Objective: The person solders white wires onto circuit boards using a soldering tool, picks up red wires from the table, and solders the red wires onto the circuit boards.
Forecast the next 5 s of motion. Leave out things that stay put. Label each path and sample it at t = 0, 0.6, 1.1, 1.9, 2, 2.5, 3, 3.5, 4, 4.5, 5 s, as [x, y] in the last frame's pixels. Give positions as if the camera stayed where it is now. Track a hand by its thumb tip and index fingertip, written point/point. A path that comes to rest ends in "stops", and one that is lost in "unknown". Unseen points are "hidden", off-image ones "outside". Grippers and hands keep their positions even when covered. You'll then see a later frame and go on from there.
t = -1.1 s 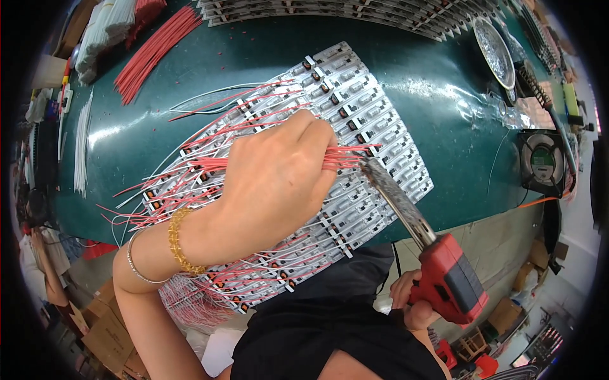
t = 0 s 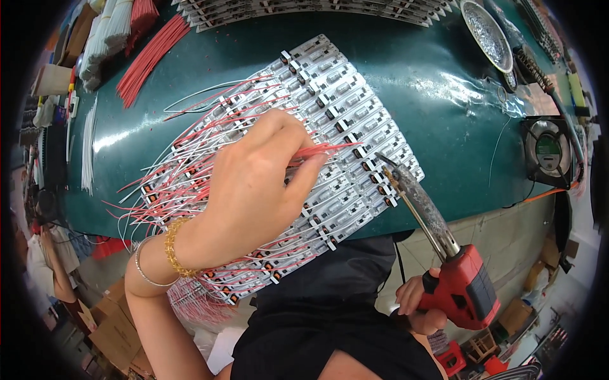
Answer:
red soldering gun: [455, 269] [438, 265] [444, 266] [439, 264] [447, 269] [456, 270] [460, 279] [438, 273] [447, 284] [463, 281] [443, 284]
small bunch of red wires: [295, 156] [293, 163] [294, 161] [300, 173] [298, 174] [302, 163] [307, 181] [309, 186] [308, 186] [307, 189] [306, 207]
left hand: [312, 158]/[303, 152] [316, 162]/[306, 156] [317, 163]/[308, 157] [320, 173]/[317, 168] [319, 172]/[317, 168] [316, 164]/[311, 160] [325, 182]/[321, 180] [324, 184]/[320, 181] [329, 184]/[321, 180] [337, 190]/[330, 184] [328, 202]/[320, 202]
right hand: [440, 323]/[431, 257] [412, 305]/[400, 294] [425, 332]/[419, 261] [420, 324]/[412, 270] [426, 329]/[416, 272] [436, 325]/[433, 266] [442, 334]/[435, 271] [424, 333]/[411, 281] [432, 338]/[420, 278] [446, 334]/[439, 273] [431, 337]/[413, 305]

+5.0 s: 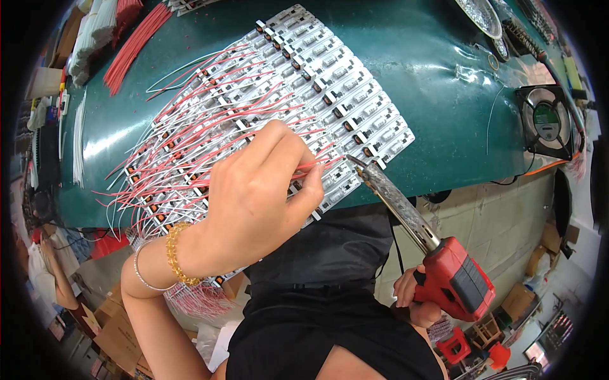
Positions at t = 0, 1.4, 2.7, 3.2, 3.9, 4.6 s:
red soldering gun: [443, 260] [455, 271] [447, 268] [456, 267] [447, 274] [465, 251]
small bunch of red wires: [285, 175] [289, 188] [286, 186] [288, 187] [293, 205] [227, 185]
left hand: [309, 170]/[300, 169] [327, 181]/[327, 178] [326, 176]/[324, 171] [325, 180]/[322, 175] [341, 187]/[332, 184] [201, 149]/[215, 150]
right hand: [434, 319]/[413, 285] [445, 332]/[417, 294] [429, 326]/[421, 260] [444, 330]/[427, 260] [434, 316]/[409, 308] [452, 308]/[433, 245]

